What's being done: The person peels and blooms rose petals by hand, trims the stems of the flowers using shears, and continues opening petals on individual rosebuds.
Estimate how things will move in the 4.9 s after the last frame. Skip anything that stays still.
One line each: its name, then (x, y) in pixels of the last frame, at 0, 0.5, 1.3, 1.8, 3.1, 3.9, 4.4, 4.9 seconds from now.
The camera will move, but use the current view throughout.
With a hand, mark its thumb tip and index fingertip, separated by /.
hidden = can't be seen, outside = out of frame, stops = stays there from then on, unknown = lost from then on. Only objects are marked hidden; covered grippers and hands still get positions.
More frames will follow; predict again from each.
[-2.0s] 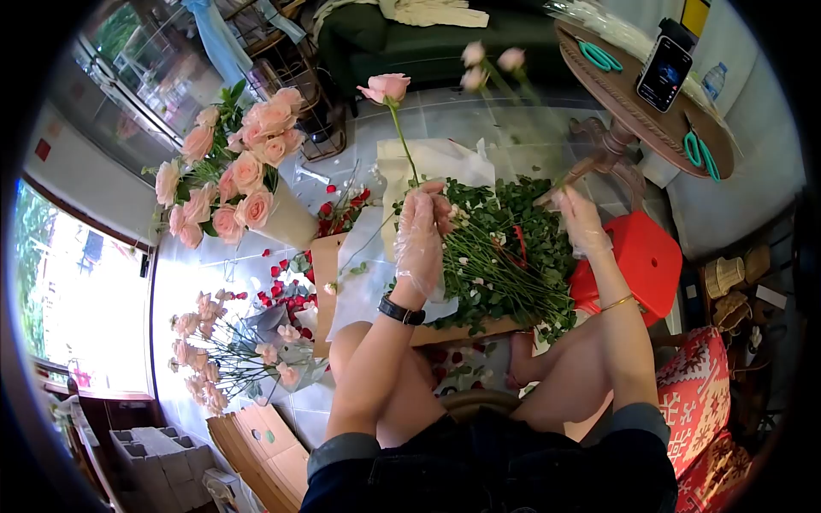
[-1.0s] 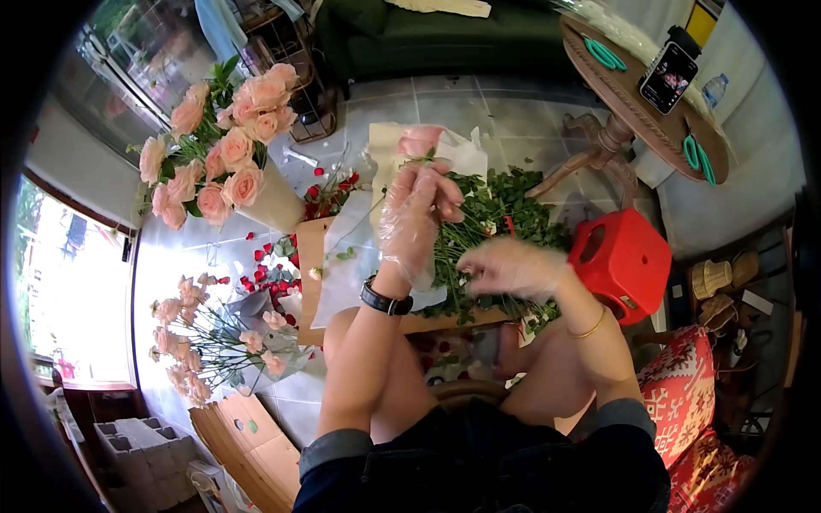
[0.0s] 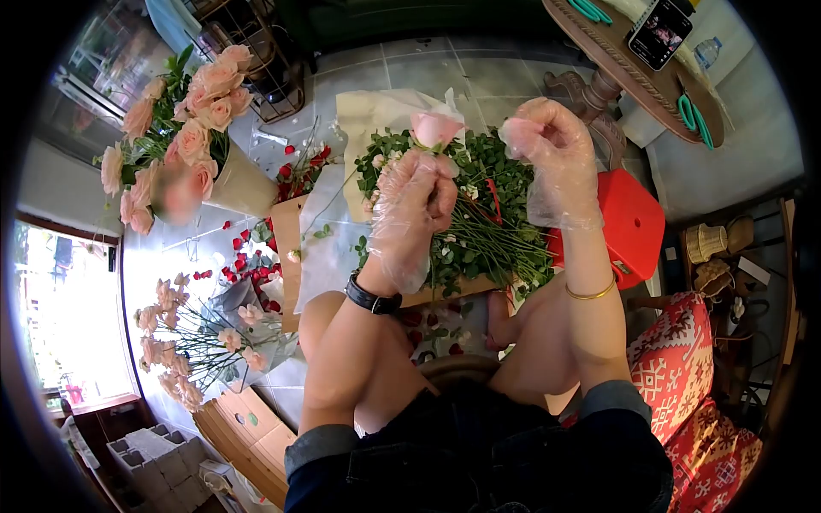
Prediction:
pink rose with a long bare stem: (435, 132) (440, 134) (446, 141) (449, 141) (457, 151) (440, 140) (444, 143) (457, 148)
left hand: (434, 163)/(444, 168) (431, 156)/(448, 173) (444, 166)/(455, 175) (442, 165)/(457, 178) (450, 168)/(462, 188) (442, 166)/(441, 173) (445, 169)/(441, 176) (454, 177)/(447, 184)
right hand: (507, 144)/(513, 131) (489, 154)/(491, 136) (465, 172)/(466, 152) (467, 170)/(473, 153) (484, 180)/(494, 166) (465, 176)/(471, 154) (462, 173)/(473, 154) (470, 180)/(480, 165)

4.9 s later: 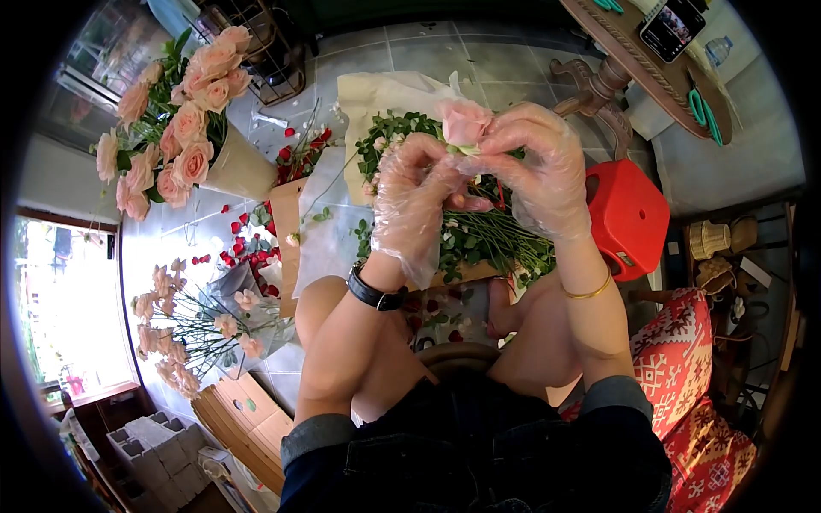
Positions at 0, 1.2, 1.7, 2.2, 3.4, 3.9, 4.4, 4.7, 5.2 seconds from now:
pink rose with a long bare stem: (464, 127) (425, 115) (448, 124) (452, 128) (451, 124) (443, 123) (471, 134) (456, 133) (366, 106)
left hand: (460, 158)/(452, 165) (428, 141)/(437, 146) (453, 154)/(454, 158) (455, 159)/(452, 158) (451, 154)/(452, 164) (446, 151)/(456, 158) (466, 163)/(465, 174) (454, 156)/(472, 167) (374, 137)/(407, 134)
right hand: (478, 161)/(489, 145) (496, 151)/(495, 132) (473, 161)/(480, 140) (469, 159)/(479, 144) (480, 158)/(485, 137) (524, 134)/(523, 130) (482, 170)/(492, 145) (528, 146)/(532, 136) (529, 111)/(510, 111)

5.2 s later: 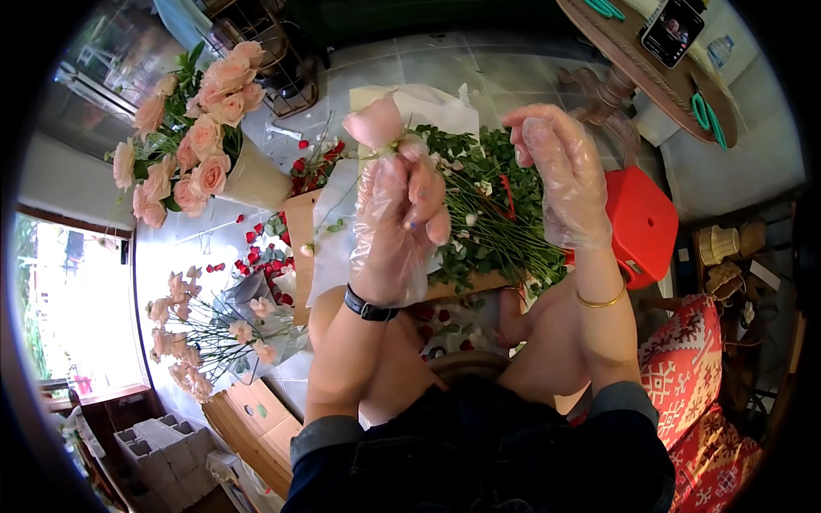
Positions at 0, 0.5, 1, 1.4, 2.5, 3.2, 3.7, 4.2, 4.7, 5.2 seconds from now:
pink rose with a long bare stem: (376, 127) (502, 240) (472, 207) (476, 218) (464, 200) (458, 207) (451, 194) (481, 210) (475, 229) (464, 203)
left hand: (384, 156)/(414, 153) (486, 231)/(489, 218) (468, 214)/(465, 194) (468, 214)/(470, 199) (454, 210)/(438, 185) (464, 213)/(445, 194) (441, 211)/(440, 175) (462, 215)/(462, 182) (454, 210)/(463, 182) (441, 216)/(429, 173)
right hand: (529, 127)/(512, 127) (523, 221)/(501, 173) (489, 222)/(486, 161) (492, 199)/(486, 177) (476, 234)/(475, 174) (477, 202)/(470, 195) (494, 195)/(485, 168) (505, 181)/(501, 151) (492, 196)/(479, 205) (507, 198)/(495, 153)

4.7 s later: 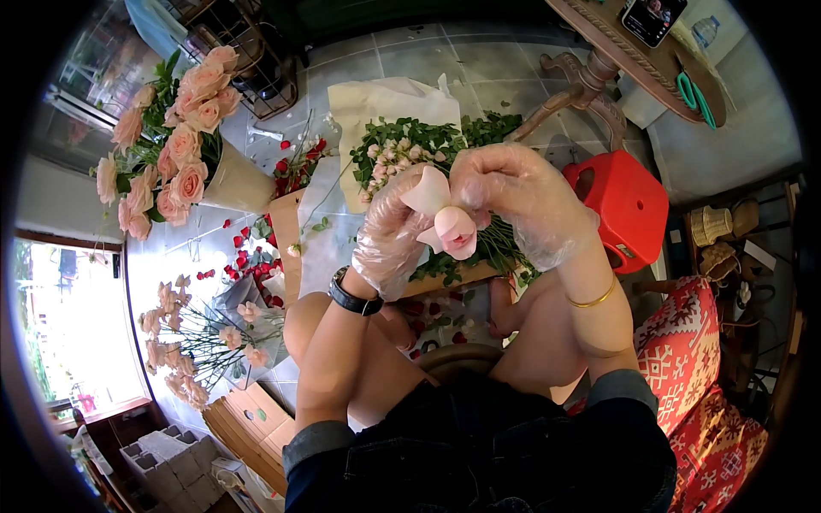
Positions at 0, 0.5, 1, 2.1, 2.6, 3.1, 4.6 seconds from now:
pink rose with a long bare stem: (448, 222) (432, 196) (434, 198) (422, 210) (418, 181) (433, 189) (427, 199)
left hand: (426, 204)/(435, 174) (412, 211)/(396, 167) (425, 229)/(404, 168) (434, 195)/(427, 195) (415, 193)/(403, 160) (427, 207)/(415, 175) (424, 208)/(409, 178)
right hand: (462, 187)/(450, 198) (474, 188)/(460, 141) (468, 184)/(465, 156) (459, 214)/(439, 203) (492, 141)/(479, 132) (454, 182)/(461, 148) (498, 123)/(468, 132)

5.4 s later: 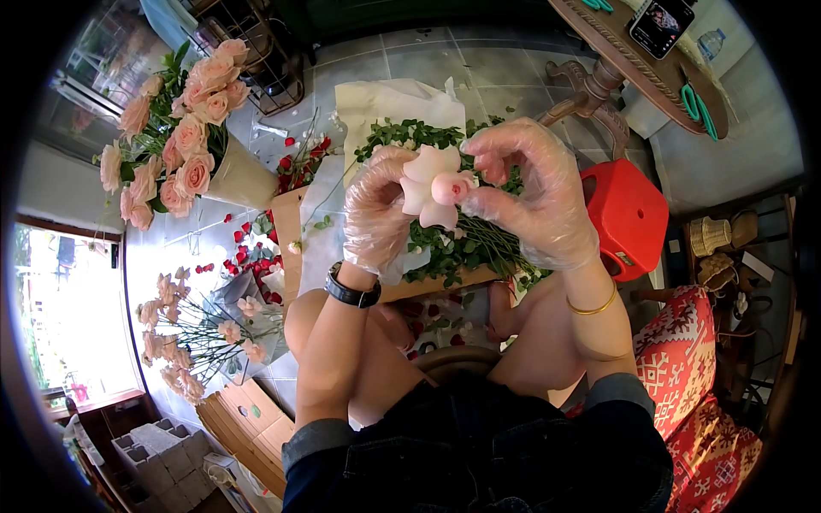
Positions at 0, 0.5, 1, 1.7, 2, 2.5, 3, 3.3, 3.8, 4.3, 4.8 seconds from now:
pink rose with a long bare stem: (439, 187) (443, 188) (454, 204) (440, 208) (422, 192) (407, 170) (266, 157) (54, 375) hidden (158, 337) (204, 308)
left hand: (432, 195)/(421, 174) (426, 201)/(420, 179) (422, 209)/(425, 193) (439, 213)/(424, 188) (426, 193)/(407, 173) (387, 179)/(380, 144) (264, 188)/(256, 155) (64, 389)/(57, 383) unknown
right hand: (461, 203)/(473, 153) (474, 194)/(490, 176) (479, 193)/(480, 177) (480, 180)/(467, 199) (508, 125)/(475, 147) (426, 233)/(423, 212) (408, 218)/(406, 207) (436, 189)/(425, 179) (422, 205)/(412, 198) (434, 198)/(423, 193) (448, 189)/(438, 185)

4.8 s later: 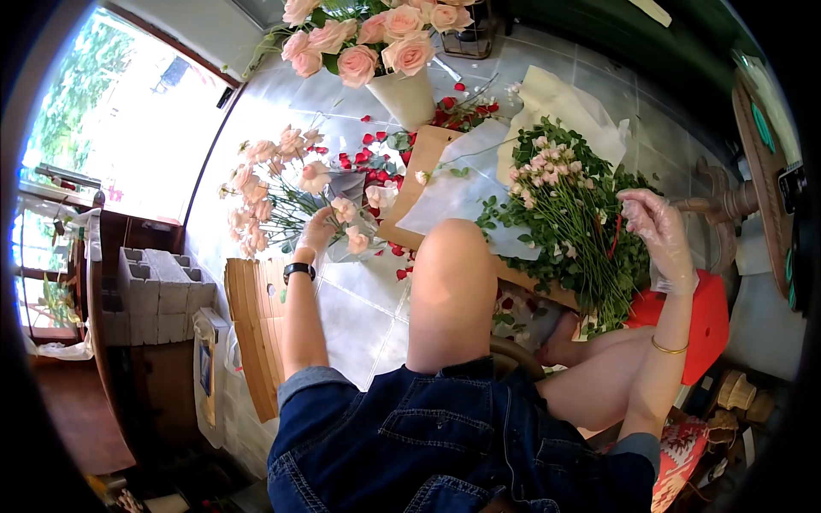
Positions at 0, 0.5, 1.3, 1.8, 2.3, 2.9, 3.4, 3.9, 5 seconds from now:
pink rose with a long bare stem: (314, 178) (346, 178) (328, 171) (328, 171) (328, 171) hidden hidden hidden hidden
pink rosebud with a leafy stem: (440, 171) (440, 171) (440, 171) (440, 171) (443, 166) (535, 39) (658, 122) (681, 166) (685, 192)
left hand: (333, 225)/(334, 207) (333, 198)/(332, 193) (604, 156)/(606, 145) (592, 250)/(591, 245) (546, 198)/(543, 189) (617, 167)/(604, 125) (656, 148)/(668, 143) (661, 178)/(668, 193) (666, 199)/(668, 206)
right hand: (633, 209)/(625, 201) (635, 207)/(627, 204) (587, 255)/(590, 251) (572, 183)/(572, 174) (488, 161)/(483, 152) (630, 174)/(623, 144) (648, 236)/(643, 224) (700, 202)/(714, 183) (702, 223)/(708, 217)

